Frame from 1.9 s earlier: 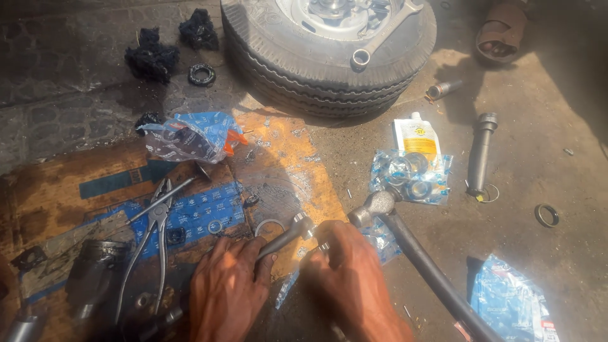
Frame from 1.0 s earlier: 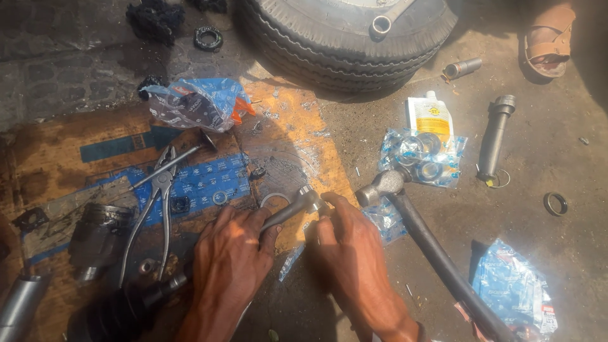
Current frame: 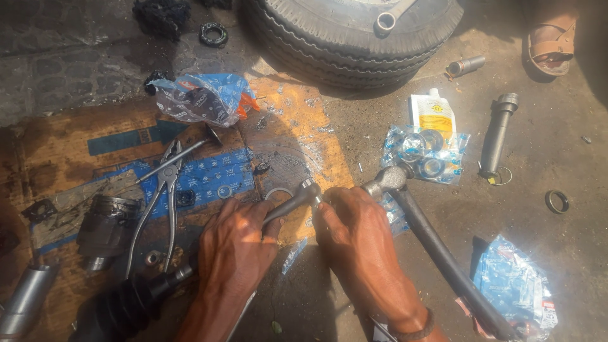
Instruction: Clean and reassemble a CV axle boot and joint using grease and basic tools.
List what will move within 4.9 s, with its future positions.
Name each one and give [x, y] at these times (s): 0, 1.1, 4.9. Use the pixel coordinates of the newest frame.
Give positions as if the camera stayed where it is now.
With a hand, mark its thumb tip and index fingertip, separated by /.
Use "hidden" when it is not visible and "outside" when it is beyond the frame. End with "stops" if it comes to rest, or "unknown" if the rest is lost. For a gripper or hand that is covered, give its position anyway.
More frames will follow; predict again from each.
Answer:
CV axle shaft with black rubber boots: [188, 271] [184, 274] [93, 253]
left hand: [278, 226]/[267, 203] [276, 226]/[269, 211] [162, 233]/[172, 217]
right hand: [322, 208]/[332, 207] [319, 220]/[323, 186] unknown

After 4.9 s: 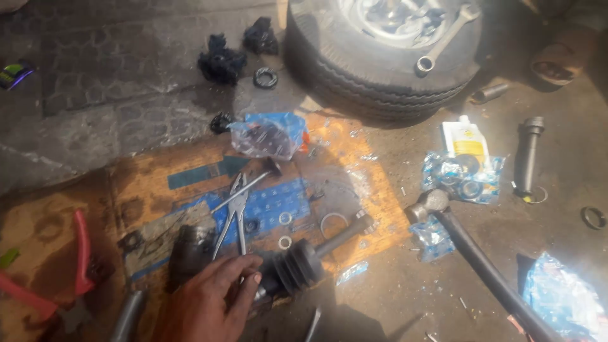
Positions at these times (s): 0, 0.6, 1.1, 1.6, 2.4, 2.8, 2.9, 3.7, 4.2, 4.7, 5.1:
dark blue cleaning rag: hidden hidden [388, 302] [337, 302] [389, 312] outside outside [334, 297] [337, 297] [302, 311] [273, 287]
small greasy metal bearing ring: [251, 226] [270, 246] [291, 267] [343, 323] [322, 302] [328, 314] [334, 318] [321, 287] [310, 262] [323, 256] [307, 269]
left hand: [253, 289]/[254, 272] [218, 249]/[234, 237] [291, 285]/[287, 263] [332, 333]/[325, 303] [320, 313]/[325, 298] [328, 328]/[340, 310] [329, 326]/[343, 314] [315, 278]/[329, 267] [311, 281]/[321, 269] [312, 322]/[273, 255] [283, 303]/[250, 244]

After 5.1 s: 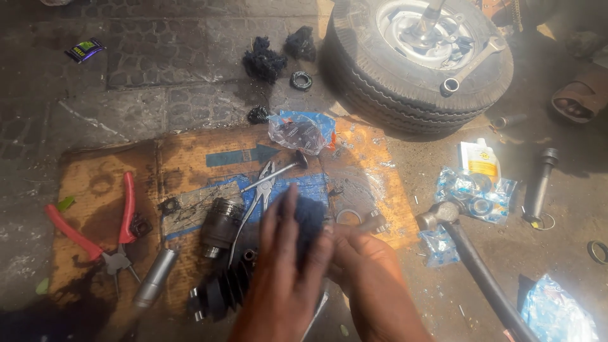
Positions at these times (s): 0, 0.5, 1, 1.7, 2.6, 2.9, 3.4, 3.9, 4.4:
dark blue cleaning rag: [306, 226] [305, 235] [318, 237] [347, 284] [270, 260] [317, 264] [318, 269] [313, 268] [281, 272]
small greasy metal bearing ring: [329, 229] [333, 248] hidden hidden [331, 261] hidden hidden hidden [319, 291]
left hand: [314, 237]/[291, 191] [283, 202]/[298, 236] [333, 220]/[320, 229] [343, 287]/[346, 263] [264, 254]/[267, 233] [325, 262]/[323, 232] [318, 262]/[327, 245] [302, 252]/[320, 255] [267, 245]/[290, 243]
right hand: [339, 227]/[319, 236] [328, 265]/[328, 263] [331, 281]/[335, 269] [330, 284]/[326, 261] [338, 267]/[327, 262] [325, 282]/[312, 272] [328, 276]/[312, 275] [320, 293]/[305, 286] [333, 292]/[321, 294]

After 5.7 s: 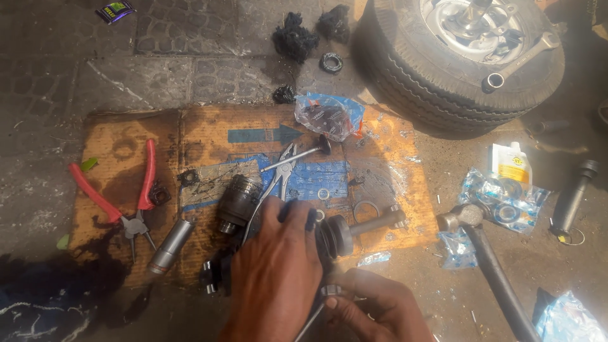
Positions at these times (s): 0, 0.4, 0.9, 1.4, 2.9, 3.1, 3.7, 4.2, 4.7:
dark blue cleaning rag: [299, 217] [314, 278] [330, 274] [343, 244] [360, 244] [397, 242] [391, 243] [345, 274] [358, 271]
small greasy metal bearing ring: [332, 291] [338, 261] [324, 241] hidden [357, 274] [329, 250] [325, 268] hidden hidden
left hand: [312, 235]/[303, 218] [341, 274]/[335, 241] [318, 248]/[326, 235] [318, 251]/[316, 231] [349, 275]/[345, 248] [330, 261]/[328, 242] [327, 280]/[325, 259] [319, 288]/[317, 267] [337, 290]/[334, 268]
right hand: [334, 299]/[320, 280] [346, 279]/[340, 253] [319, 287]/[332, 246] [378, 234]/[382, 225] [350, 227]/[340, 226] [398, 217]/[377, 223] [392, 219]/[383, 220] [337, 264]/[337, 252] [351, 249]/[360, 252]

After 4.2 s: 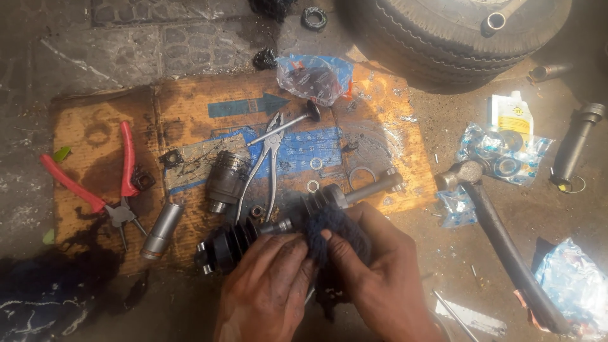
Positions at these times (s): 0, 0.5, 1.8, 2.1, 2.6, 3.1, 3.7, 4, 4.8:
dark blue cleaning rag: [334, 249] [348, 244] [353, 234] [355, 256] [404, 229] [333, 242] [345, 264] [345, 268] [375, 245]
small greasy metal bearing ring: hidden hidden [347, 266] [341, 262] [331, 256] [327, 256] [322, 255] [320, 255] [321, 250]
left hand: [309, 265]/[305, 244] [328, 265]/[323, 243] [343, 276]/[340, 251] [327, 263]/[324, 236] [329, 275]/[320, 251] [313, 263]/[304, 221] [319, 278]/[319, 235] [329, 276]/[327, 237] [324, 268]/[324, 230]
right hand: [325, 239]/[326, 227] [339, 222]/[350, 225] [347, 221]/[347, 212] [367, 226]/[374, 204] [412, 186]/[406, 170] [363, 223]/[342, 203] [336, 253]/[330, 234] [344, 246]/[326, 220] [381, 210]/[381, 201]

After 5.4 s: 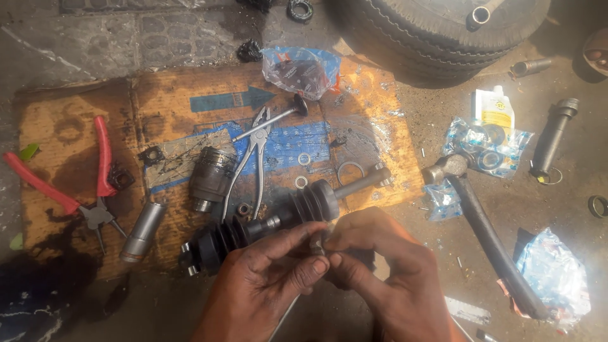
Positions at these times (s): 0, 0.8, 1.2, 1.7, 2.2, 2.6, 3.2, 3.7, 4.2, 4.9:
dark blue cleaning rag: [353, 261] [390, 277] [410, 319] [398, 287] [393, 278] [389, 301] [382, 292] [439, 275] [402, 307] [384, 235]
small greasy metal bearing ring: [319, 243] [358, 248] [366, 258] [364, 253] [369, 244] [363, 251] [363, 250] [376, 239] [380, 250] [339, 254]
left hand: [318, 265]/[323, 226] [356, 270]/[359, 239] [363, 284]/[369, 248] [365, 273]/[374, 250] [368, 255]/[374, 230] [365, 269]/[375, 238] [363, 268]/[368, 239] [369, 260]/[378, 229] [387, 271]/[383, 231] [347, 250]/[348, 226]
right hand: [339, 259]/[341, 249] [379, 271]/[377, 247] [382, 262]/[378, 277] [383, 271]/[382, 255] [388, 261]/[387, 240] [382, 270]/[376, 257] [373, 283]/[380, 250] [403, 289]/[414, 244] [398, 248]/[373, 258] [416, 233]/[411, 193]

